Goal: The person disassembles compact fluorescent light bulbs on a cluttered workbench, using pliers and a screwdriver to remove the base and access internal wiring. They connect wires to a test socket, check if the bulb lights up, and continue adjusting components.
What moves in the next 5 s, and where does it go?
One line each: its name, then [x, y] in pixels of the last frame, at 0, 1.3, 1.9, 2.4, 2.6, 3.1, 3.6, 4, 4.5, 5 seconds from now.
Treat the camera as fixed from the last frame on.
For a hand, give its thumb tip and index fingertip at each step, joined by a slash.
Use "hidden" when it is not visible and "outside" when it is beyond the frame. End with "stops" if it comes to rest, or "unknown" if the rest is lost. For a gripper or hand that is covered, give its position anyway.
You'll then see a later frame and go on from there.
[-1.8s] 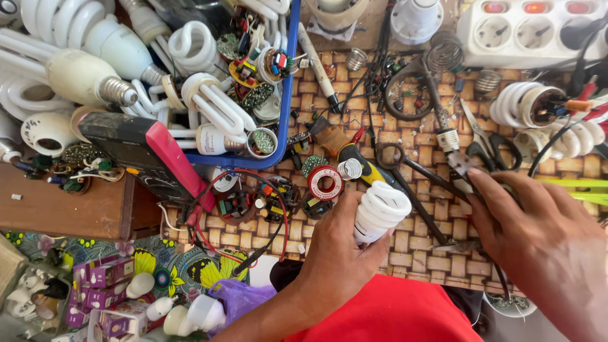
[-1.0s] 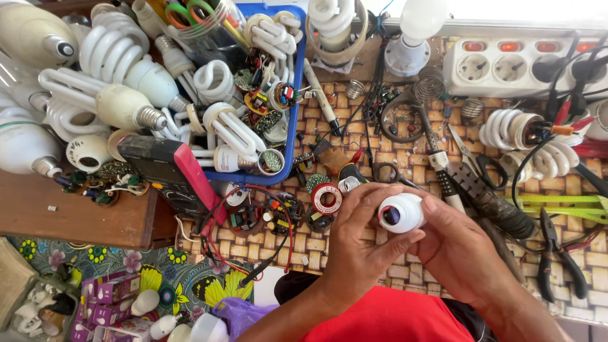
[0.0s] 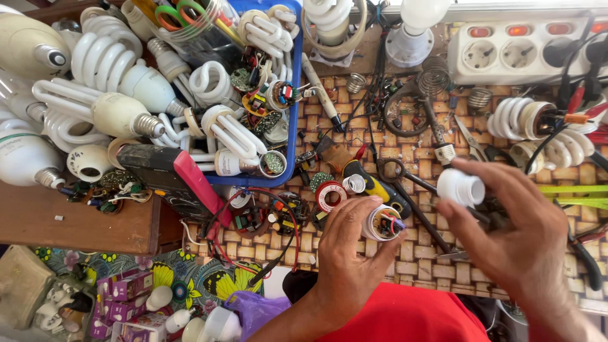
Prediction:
small white spiral CFL bulb: [382, 223] [404, 215] [415, 224] [377, 235] [369, 234] [369, 229] [367, 228] [365, 228] [349, 226] [350, 224]
white plastic bulb base cap: [462, 188] [438, 165] [431, 164] [431, 164] [431, 164] [431, 164] [431, 164] [425, 163] [379, 140] [389, 141]
black-handled needle-nose pliers: [579, 247] [579, 247] [580, 244] [551, 191] [525, 179] [500, 182] [462, 164] [444, 162] [396, 141] [407, 155]
left hand: [404, 232]/[380, 202] [424, 228]/[405, 192] [440, 238]/[421, 201] [407, 247]/[390, 211] [398, 245]/[383, 210] [397, 240]/[384, 205] [396, 238]/[382, 205] [393, 238]/[380, 206] [379, 236]/[362, 202] [379, 233]/[362, 200]
right hand: [443, 201]/[459, 165] [462, 193]/[472, 163] [587, 251]/[591, 237] [540, 211]/[544, 195] [517, 184]/[539, 180] [480, 186]/[507, 177] [442, 178]/[470, 159] [430, 179]/[450, 156] [388, 151]/[400, 134] [395, 173]/[409, 152]

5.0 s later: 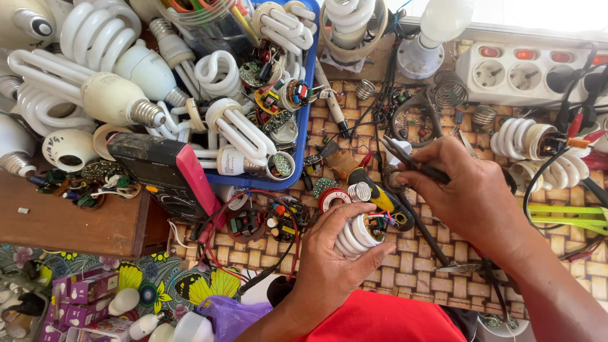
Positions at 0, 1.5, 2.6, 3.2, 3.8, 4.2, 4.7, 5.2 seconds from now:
small white spiral CFL bulb: [360, 234] [373, 250] [371, 261] [372, 264] [379, 266] [381, 267] [383, 271] [366, 266]
black-handled needle-nose pliers: [416, 165] [442, 258] [440, 266] [441, 269] [446, 289] [445, 293] [448, 295] [469, 282]
left hand: [391, 244]/[374, 209] [399, 249]/[385, 227] [401, 266]/[391, 238] [404, 269]/[392, 240] [404, 279]/[404, 262] [399, 283]/[405, 271] [404, 283]/[407, 270] [393, 272]/[391, 258]
right hand: [403, 183]/[419, 162] [436, 276]/[457, 262] [435, 282]/[460, 279] [437, 282]/[458, 284] [443, 293]/[457, 328] [443, 294]/[478, 324] [449, 291]/[490, 322] [472, 283]/[506, 317]

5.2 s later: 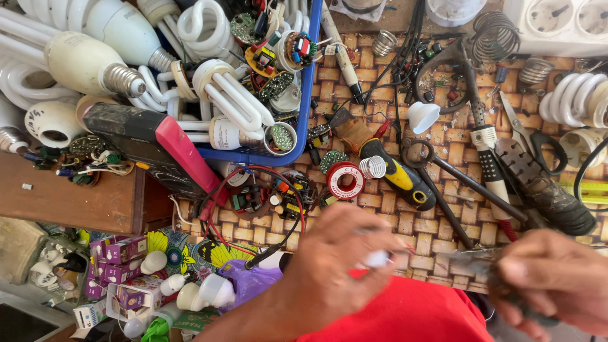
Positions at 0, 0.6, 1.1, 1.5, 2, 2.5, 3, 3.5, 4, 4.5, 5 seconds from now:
small white spiral CFL bulb: [376, 256] [371, 261] [371, 265] [374, 267] [380, 257] [385, 243] [391, 242] [389, 246] [388, 252] [382, 256] [393, 264]
black-handled needle-nose pliers: [499, 273] [461, 264] [460, 269] [460, 274] [470, 274] [451, 268] [459, 265] [457, 263] [459, 263] [492, 254] [437, 251]
left hand: [408, 264]/[406, 249] [412, 273]/[402, 239] [411, 277]/[405, 244] [414, 278]/[408, 248] [412, 268]/[408, 245] [405, 248]/[410, 238] [415, 247]/[415, 235] [413, 248]/[412, 234] [411, 249]/[409, 231] [410, 257]/[404, 232] [422, 268]/[408, 242]
right hand: [501, 273]/[539, 312] [458, 274]/[479, 256] [456, 281]/[471, 262] [455, 286]/[477, 284] [459, 287]/[462, 280] [446, 277]/[460, 314] [454, 273]/[463, 300] [451, 268]/[462, 306] [455, 271]/[466, 306] [476, 266]/[471, 273] [429, 267]/[437, 258]

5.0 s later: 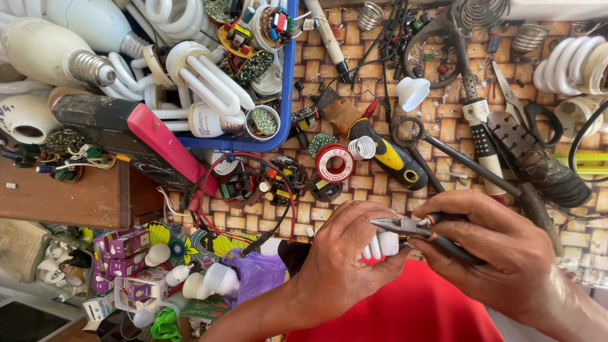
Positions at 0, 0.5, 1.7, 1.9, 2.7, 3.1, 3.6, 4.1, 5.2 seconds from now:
small white spiral CFL bulb: [381, 244] [384, 240] [374, 239] [368, 237] [369, 240] [371, 243] [370, 245] [370, 245] [378, 253]
black-handled needle-nose pliers: [425, 229] [421, 224] [494, 201] [469, 229] [449, 250] [445, 251] [448, 255] [447, 255] [452, 263]
left hand: [410, 247]/[395, 222] [409, 237]/[398, 218] [406, 247]/[394, 221] [407, 243]/[391, 215] [395, 237]/[385, 217] [396, 242]/[388, 220] [398, 245]/[388, 223] [399, 247]/[390, 224] [403, 258]/[400, 239]
right hand: [416, 246]/[425, 236] [417, 238]/[425, 230] [466, 216]/[470, 205] [464, 257]/[467, 238] [442, 268]/[455, 251] [440, 271]/[453, 258] [447, 272]/[460, 263] [447, 273]/[460, 264] [458, 263]/[507, 301]

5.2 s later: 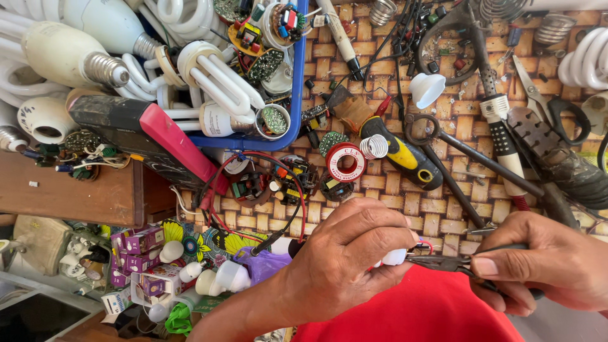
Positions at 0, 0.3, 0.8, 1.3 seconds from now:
small white spiral CFL bulb: [390, 254] [366, 236] [366, 242] [369, 246]
black-handled needle-nose pliers: [467, 265] [483, 259] [467, 258] [463, 255]
left hand: [416, 259]/[413, 239] [400, 238]/[386, 217] [402, 253]/[394, 222] [401, 245]/[387, 219]
right hand: [474, 265]/[527, 306] [491, 274]/[503, 295] [463, 278]/[476, 254] [460, 279]/[470, 254]

